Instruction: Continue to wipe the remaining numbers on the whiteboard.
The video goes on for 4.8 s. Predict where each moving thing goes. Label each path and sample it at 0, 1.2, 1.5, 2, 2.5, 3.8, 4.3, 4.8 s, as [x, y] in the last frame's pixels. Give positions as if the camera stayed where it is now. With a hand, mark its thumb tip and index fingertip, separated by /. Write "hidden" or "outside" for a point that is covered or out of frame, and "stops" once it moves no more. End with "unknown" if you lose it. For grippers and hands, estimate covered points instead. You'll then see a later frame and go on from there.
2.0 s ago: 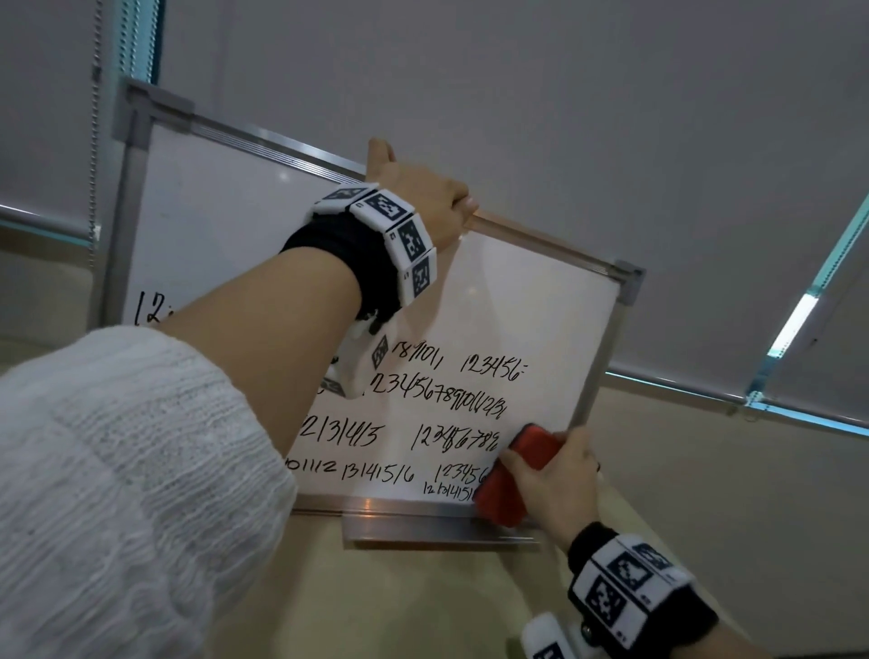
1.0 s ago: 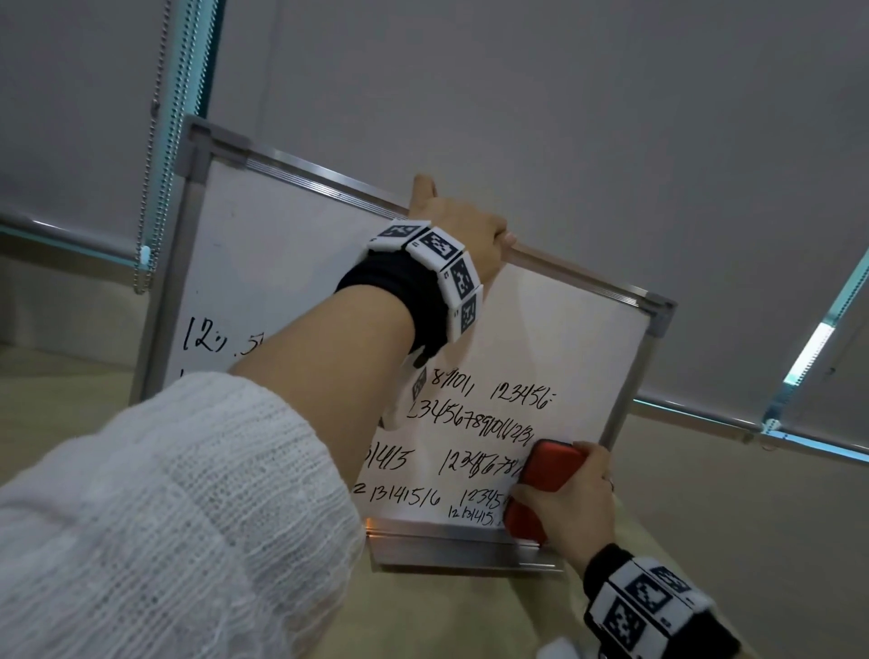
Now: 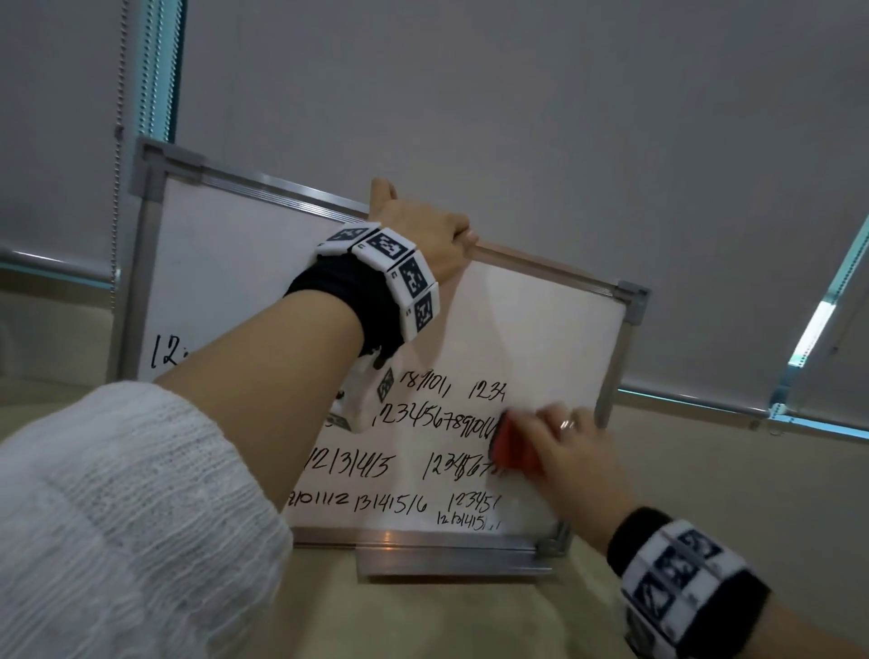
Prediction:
small aluminum-framed whiteboard: [373, 378] [385, 375] [381, 375] [387, 376] [387, 378] [389, 386] stops
red board eraser: [523, 443] [503, 475] [532, 372] [561, 361] [574, 366] [472, 485] [474, 490] [484, 479]
left hand: [471, 215]/[448, 247] [478, 215]/[457, 246] [474, 217]/[454, 247] [479, 215]/[459, 246] [481, 217]/[460, 248] [375, 188]/[360, 229] [371, 186]/[357, 228] [369, 182]/[355, 228]
right hand: [530, 478]/[518, 412] [519, 504]/[486, 442] [518, 404]/[539, 327] [548, 385]/[571, 313] [558, 396]/[579, 326] [477, 520]/[446, 456] [481, 509]/[442, 460] [494, 500]/[455, 450]

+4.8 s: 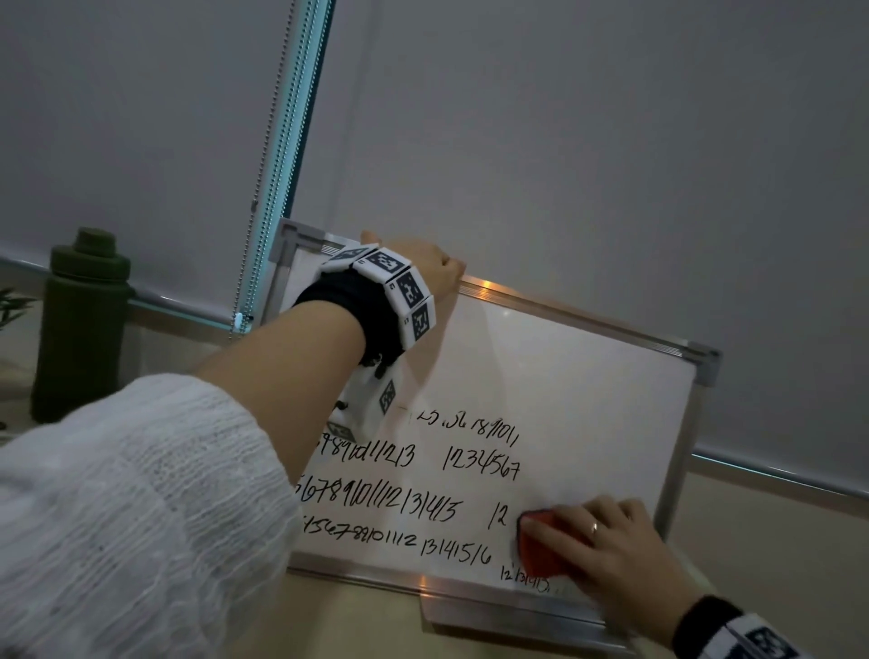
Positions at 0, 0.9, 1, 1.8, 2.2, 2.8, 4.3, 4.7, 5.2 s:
small aluminum-framed whiteboard: [462, 436] [461, 437] [461, 437] [456, 435] [456, 434] [459, 437] [457, 444] [452, 460] [430, 476]
red board eraser: [553, 543] [518, 501] [515, 548] [549, 391] [514, 456] [541, 404] [504, 435] [500, 444] [484, 454]
left hand: [454, 248]/[437, 287] [450, 248]/[437, 284] [452, 248]/[437, 286] [453, 247]/[435, 285] [451, 248]/[436, 284] [454, 250]/[436, 284] [372, 231]/[351, 251] [350, 241]/[329, 265] [247, 238]/[253, 257]
right hand: [563, 569]/[524, 508] [522, 524]/[505, 462] [525, 567]/[484, 524] [535, 412]/[549, 345] [523, 488]/[503, 420] [525, 433]/[543, 361] [487, 453]/[512, 392] [477, 467]/[491, 396] [461, 476]/[477, 398]

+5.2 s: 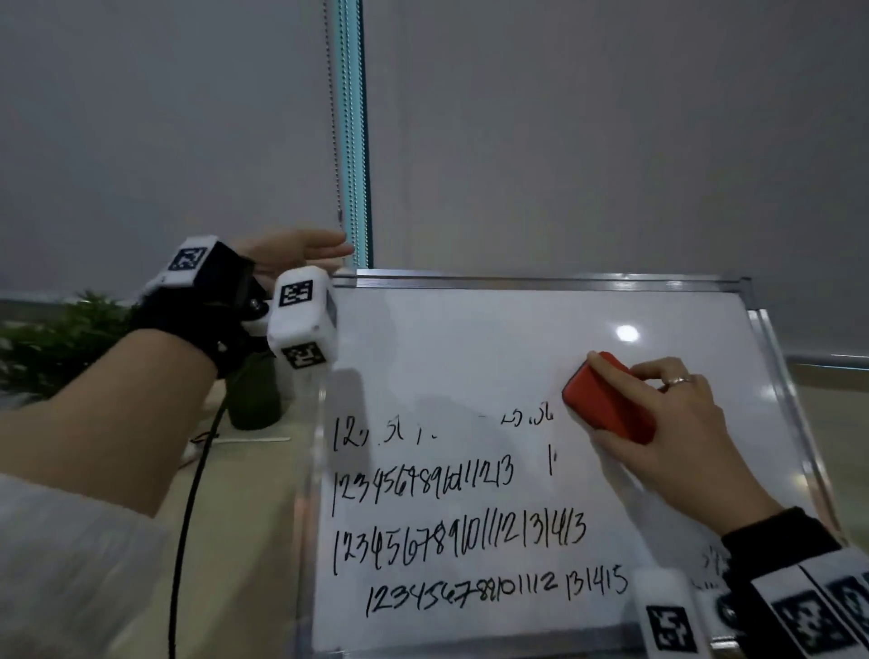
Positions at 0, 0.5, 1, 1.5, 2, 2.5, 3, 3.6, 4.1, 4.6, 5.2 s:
small aluminum-framed whiteboard: [557, 432] [568, 426] [584, 385] [594, 394] [588, 397] [587, 396] [581, 397] [571, 393] stops
red board eraser: [614, 404] [629, 416] [657, 388] [660, 404] [650, 399] [635, 349] [591, 393] [586, 451] [594, 330] [566, 340] [559, 453]
left hand: [340, 242]/[348, 258] [382, 279]/[361, 308] [406, 180]/[410, 219] [378, 253]/[387, 277] [379, 270]/[386, 290] [381, 263]/[392, 302] [374, 261]/[380, 290] [370, 254]/[377, 288] [365, 267]/[372, 289] [371, 248]/[381, 290] [365, 261]/[384, 289]
right hand: [591, 429]/[592, 346] [601, 424]/[607, 348] [623, 348]/[664, 269] [658, 231]/[672, 247] [613, 455]/[652, 346] [612, 391]/[660, 304] [588, 439]/[602, 341] [618, 487]/[571, 406] [581, 372]/[602, 285] [553, 376]/[575, 291] [573, 485]/[548, 406]

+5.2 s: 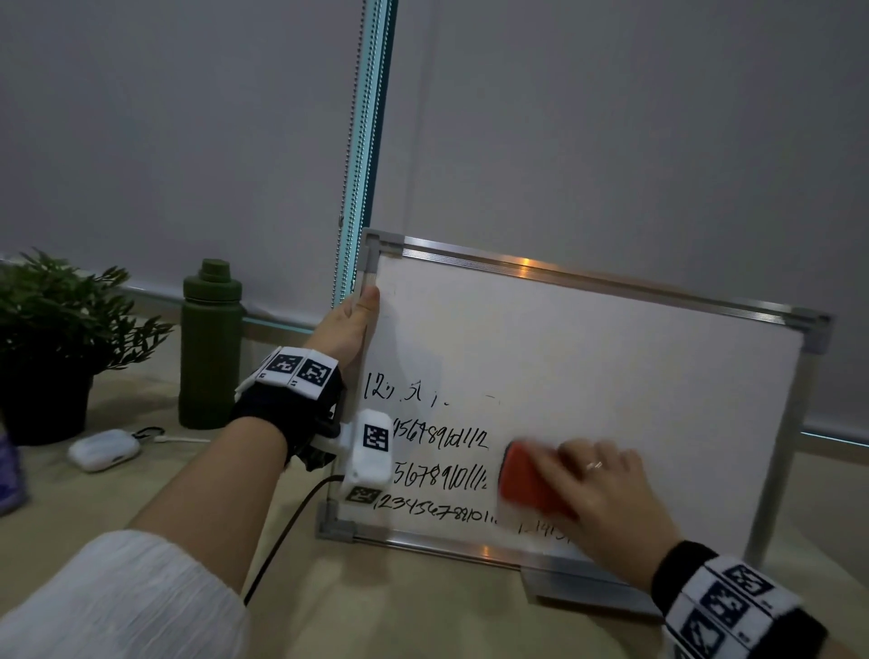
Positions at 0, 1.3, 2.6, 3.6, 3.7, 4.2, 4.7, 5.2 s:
small aluminum-framed whiteboard: [563, 423] [555, 419] [571, 447] [554, 439] [550, 436] [556, 441] [568, 442] [560, 442]
red board eraser: [539, 482] [544, 429] [453, 528] [453, 486] [469, 427] [451, 435] [425, 473] [411, 440]
left hand: [379, 274]/[385, 303] [381, 277]/[392, 305] [366, 266]/[353, 303] [380, 264]/[363, 307] [379, 267]/[364, 308] [366, 272]/[373, 312] [362, 276]/[362, 305] [352, 279]/[371, 301]
right hand: [546, 514]/[534, 436] [532, 457]/[552, 387] [457, 542]/[425, 487] [462, 512]/[430, 444] [469, 456]/[457, 378] [448, 463]/[439, 391] [433, 495]/[407, 431] [420, 465]/[401, 394]

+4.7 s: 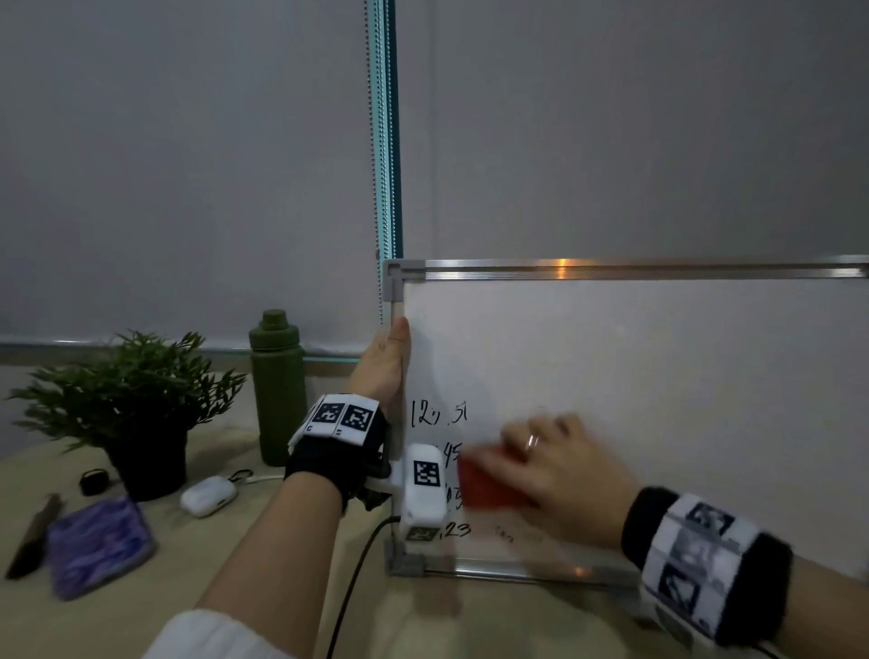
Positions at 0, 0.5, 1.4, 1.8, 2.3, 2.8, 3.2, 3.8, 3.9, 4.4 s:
small aluminum-framed whiteboard: [635, 427] [628, 428] [636, 432] [630, 430] [630, 428] [633, 433] [636, 431] [624, 429] [622, 428] [600, 429]
red board eraser: [500, 477] [482, 447] [450, 511] [432, 439] [443, 393] [444, 320] [478, 507] [531, 504] [535, 503] [469, 540]
left hand: [411, 302]/[409, 327] [402, 306]/[419, 323] [395, 327]/[414, 334] [393, 338]/[423, 347] [381, 328]/[422, 348] [385, 331]/[426, 345] [389, 331]/[421, 344] [398, 346]/[423, 347] [409, 369]/[429, 378] [415, 400]/[426, 397]
right hand: [510, 497]/[475, 439] [493, 470]/[463, 405] [468, 539]/[423, 482] [448, 467]/[419, 399] [446, 434]/[433, 348] [438, 358]/[448, 267] [498, 536]/[451, 468] [528, 535]/[505, 461] [535, 543]/[509, 464] [478, 587]/[447, 503]

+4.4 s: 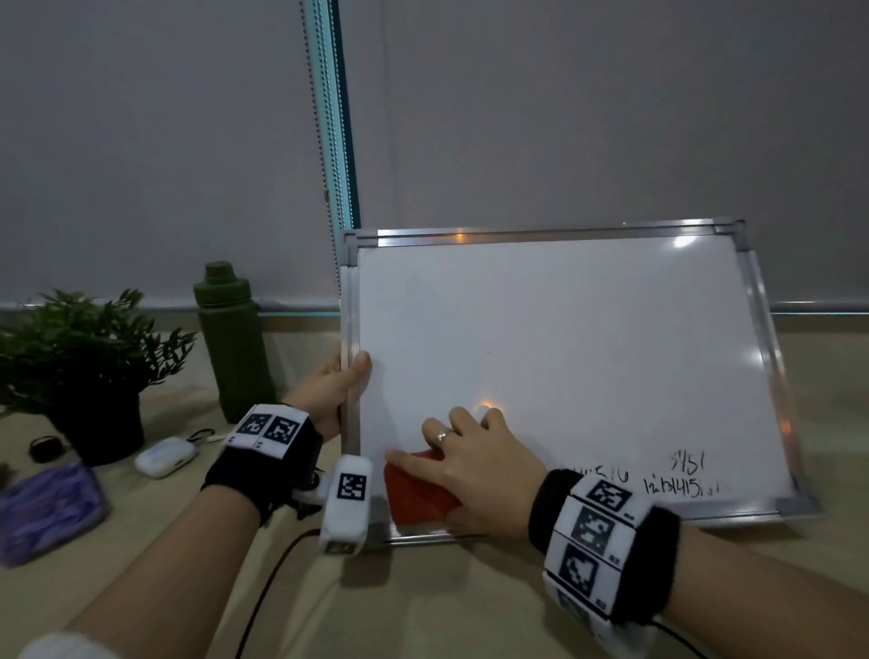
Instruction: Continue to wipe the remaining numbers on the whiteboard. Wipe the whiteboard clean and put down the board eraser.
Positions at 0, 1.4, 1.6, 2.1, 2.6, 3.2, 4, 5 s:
small aluminum-framed whiteboard: [559, 374] [570, 360] [572, 362] [564, 370] [574, 359] [555, 358] stops
red board eraser: [425, 488] [475, 484] [559, 481] [567, 471] [708, 461] [622, 463] [743, 407] [682, 506]
right hand: [434, 532]/[402, 453] [497, 529]/[455, 468] [591, 502]/[521, 459] [609, 487]/[539, 465] [752, 478]/[663, 448] [653, 450]/[591, 453] [700, 411]/[758, 350] [728, 515]/[645, 491]

